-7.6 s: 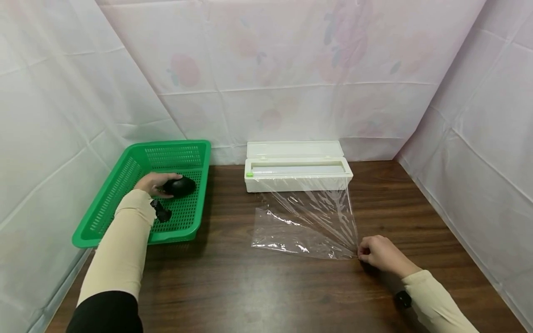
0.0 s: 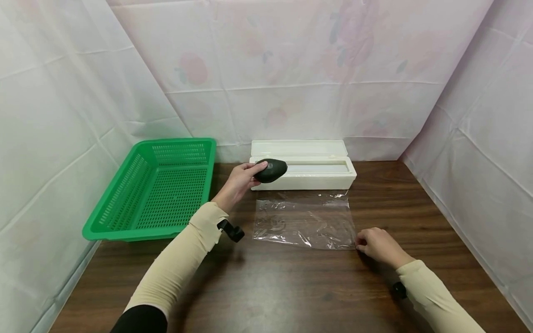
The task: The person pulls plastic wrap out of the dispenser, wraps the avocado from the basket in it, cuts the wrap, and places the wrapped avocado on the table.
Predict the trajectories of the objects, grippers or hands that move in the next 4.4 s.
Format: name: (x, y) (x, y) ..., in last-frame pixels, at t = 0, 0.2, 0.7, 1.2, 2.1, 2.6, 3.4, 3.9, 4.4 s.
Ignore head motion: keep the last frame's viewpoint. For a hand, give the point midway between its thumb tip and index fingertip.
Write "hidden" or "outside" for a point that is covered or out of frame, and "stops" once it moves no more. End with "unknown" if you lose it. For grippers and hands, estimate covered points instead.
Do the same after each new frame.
dark green avocado: hidden (272, 172) (282, 179) (286, 184) (300, 195) (303, 199) stops

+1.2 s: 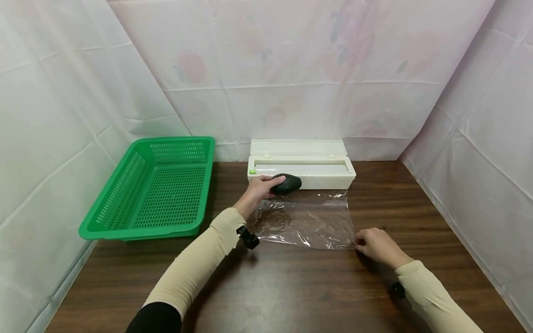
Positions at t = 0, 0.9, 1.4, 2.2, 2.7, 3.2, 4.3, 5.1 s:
dark green avocado: (286, 184) (299, 195) (302, 199) stops
left hand: (273, 179) (288, 188) (292, 192) (292, 193) (290, 192) (280, 188) (263, 219) (254, 240)
right hand: (351, 249) (351, 249) (351, 249) (350, 238) stops

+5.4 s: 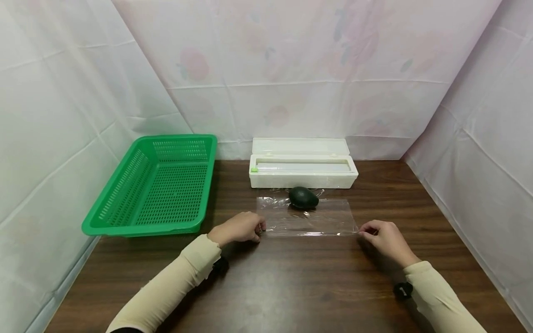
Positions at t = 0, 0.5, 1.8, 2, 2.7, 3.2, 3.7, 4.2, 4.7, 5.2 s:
clear plastic wrap sheet: (306, 215) (306, 215) (307, 207) (307, 206) (307, 201) (307, 198) (306, 197) stops
left hand: (254, 238) (252, 236) (253, 217) (252, 214) (252, 203) (252, 198) (251, 194) (250, 190) (250, 185) (250, 180)
right hand: (355, 234) (356, 233) (359, 223) (358, 220) (357, 205) (354, 197) (351, 190) (350, 185) (348, 182) (345, 181)

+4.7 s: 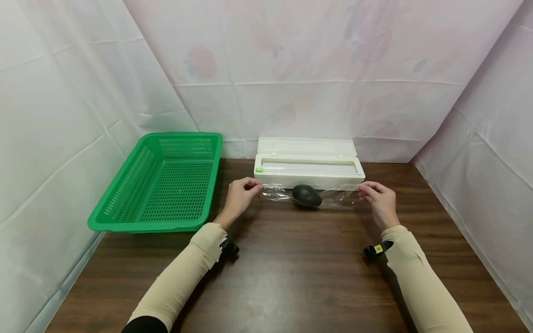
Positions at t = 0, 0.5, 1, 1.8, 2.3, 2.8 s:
right hand: (354, 185) (351, 184) (350, 183) (347, 187) (345, 193) (343, 198)

